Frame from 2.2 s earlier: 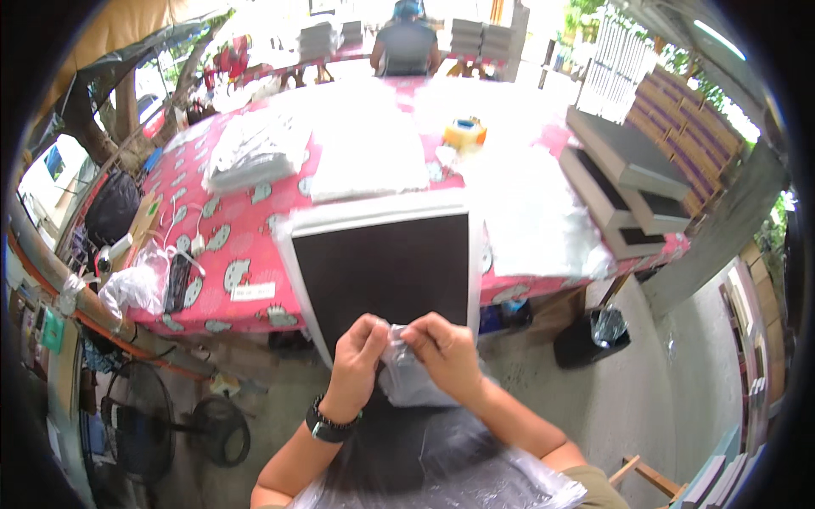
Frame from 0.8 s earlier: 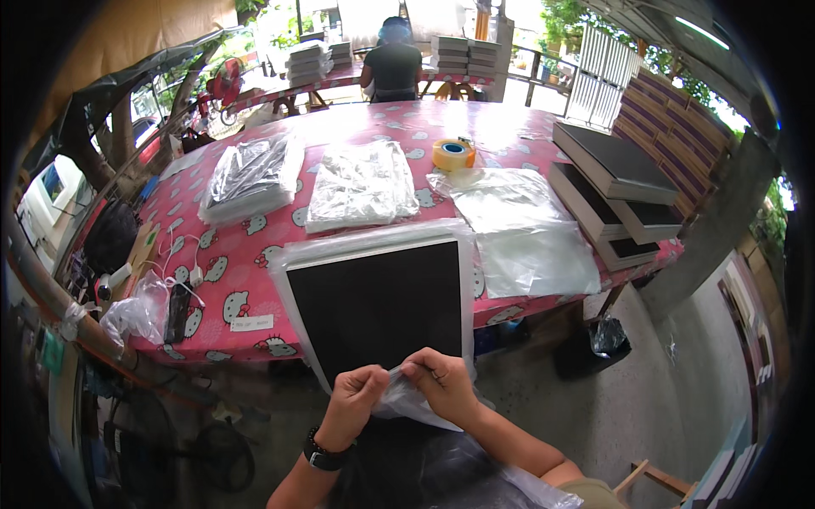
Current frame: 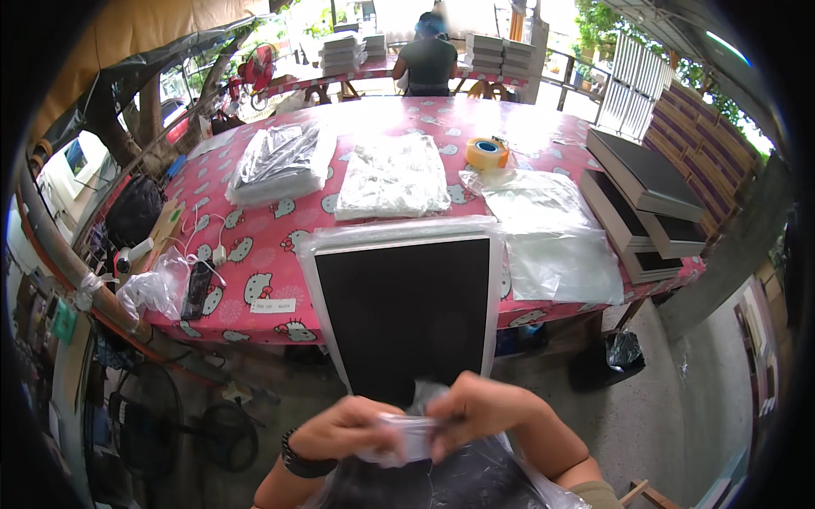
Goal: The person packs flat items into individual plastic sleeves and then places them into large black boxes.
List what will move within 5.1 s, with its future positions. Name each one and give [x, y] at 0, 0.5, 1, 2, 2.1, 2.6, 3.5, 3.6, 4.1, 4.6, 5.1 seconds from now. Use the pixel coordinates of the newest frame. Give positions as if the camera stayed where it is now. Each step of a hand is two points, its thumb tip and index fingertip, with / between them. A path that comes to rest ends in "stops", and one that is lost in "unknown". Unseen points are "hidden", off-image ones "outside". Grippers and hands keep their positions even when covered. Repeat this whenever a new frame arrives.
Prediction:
clear plastic sleeve: [407, 435] [496, 399] [427, 374] [429, 357] [421, 368] [420, 470] [427, 491] stops
black and white flat board: [405, 316] [405, 316] [405, 316] [419, 354] [416, 364] [420, 470] [427, 491] stops
left hand: [389, 437]/[415, 420] [325, 481]/[361, 463] [288, 394]/[304, 343] [269, 323]/[289, 317] [276, 336]/[292, 332] [349, 415]/[357, 423] [350, 437]/[357, 430] [345, 429]/[354, 422] [344, 372]/[333, 334] [343, 382]/[334, 349] [320, 365]/[310, 342]
right hand: [436, 452]/[436, 442] [532, 385]/[508, 381] [539, 339]/[515, 324] [527, 325]/[513, 312] [527, 328]/[514, 315] [492, 412]/[487, 408] [482, 428]/[468, 413] [487, 415]/[476, 405] [476, 339]/[487, 310] [550, 280]/[563, 268] [585, 257]/[585, 256]

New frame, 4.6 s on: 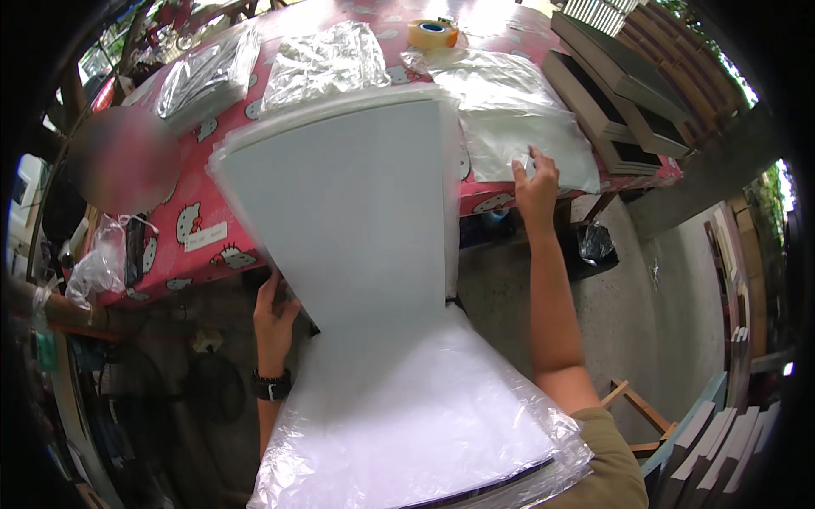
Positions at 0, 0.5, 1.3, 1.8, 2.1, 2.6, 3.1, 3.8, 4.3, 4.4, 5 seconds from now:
clear plastic sleeve: [525, 143] [526, 135] [388, 303] [379, 298] [400, 298] [388, 322] [408, 318] [340, 173] [363, 218] [354, 225] [408, 385]
black and white flat board: [354, 210] [354, 210] [354, 210] [354, 210] [354, 210] [354, 210] [354, 210] [360, 223] [369, 255] [367, 257] [408, 381]
left hand: [293, 304]/[277, 269] [258, 293]/[243, 268] [351, 251]/[349, 221] [342, 253]/[324, 213] [347, 359]/[366, 325] [349, 321]/[362, 314] [266, 391]/[286, 379] [225, 187]/[199, 164] [202, 232]/[223, 224] [219, 262]/[244, 250] [318, 325]/[313, 326]
right hand: [516, 160]/[529, 146] [558, 133]/[557, 133] [375, 251]/[374, 233] [373, 255]/[379, 254] [442, 194]/[431, 199] [363, 254]/[376, 252] [537, 180]/[480, 163] [446, 147]/[448, 120] [465, 164]/[453, 159] [470, 202]/[456, 195] [460, 283]/[461, 279]

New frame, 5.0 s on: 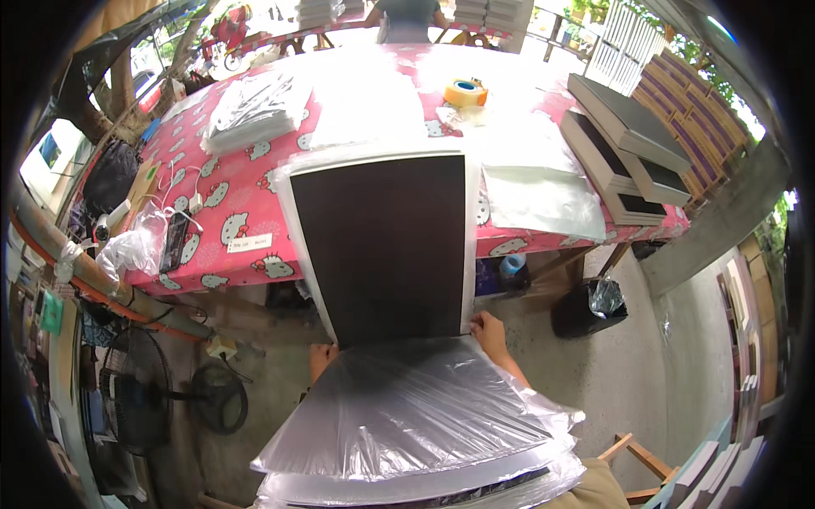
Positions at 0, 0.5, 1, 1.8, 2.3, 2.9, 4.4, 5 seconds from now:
clear plastic sleeve: [414, 414] [416, 411] [422, 402] [419, 406] [419, 396] hidden hidden hidden
black and white flat board: [414, 414] [416, 410] [422, 401] [419, 406] [418, 396] hidden hidden hidden
stack of bare black boards: [386, 248] [382, 254] [388, 253] [382, 263] [402, 273] [679, 275] [399, 272] [379, 261]
stack of plastic-sleeved boards: [433, 490] [425, 458] [430, 437] [428, 439] [425, 434] [391, 304] [293, 228] [371, 174]
left hand: [335, 348]/[330, 349] [313, 417]/[319, 385] [333, 406]/[343, 396] [327, 399]/[341, 394] [325, 394]/[340, 390] [352, 347]/[342, 324] [319, 314]/[323, 298] [343, 337]/[335, 319]
right hand: [474, 321]/[475, 318] [423, 173]/[431, 151] [440, 195]/[449, 160] [451, 225]/[454, 178] [486, 260]/[497, 231] [742, 371]/[744, 346] [487, 256]/[499, 234] [442, 322]/[456, 296]

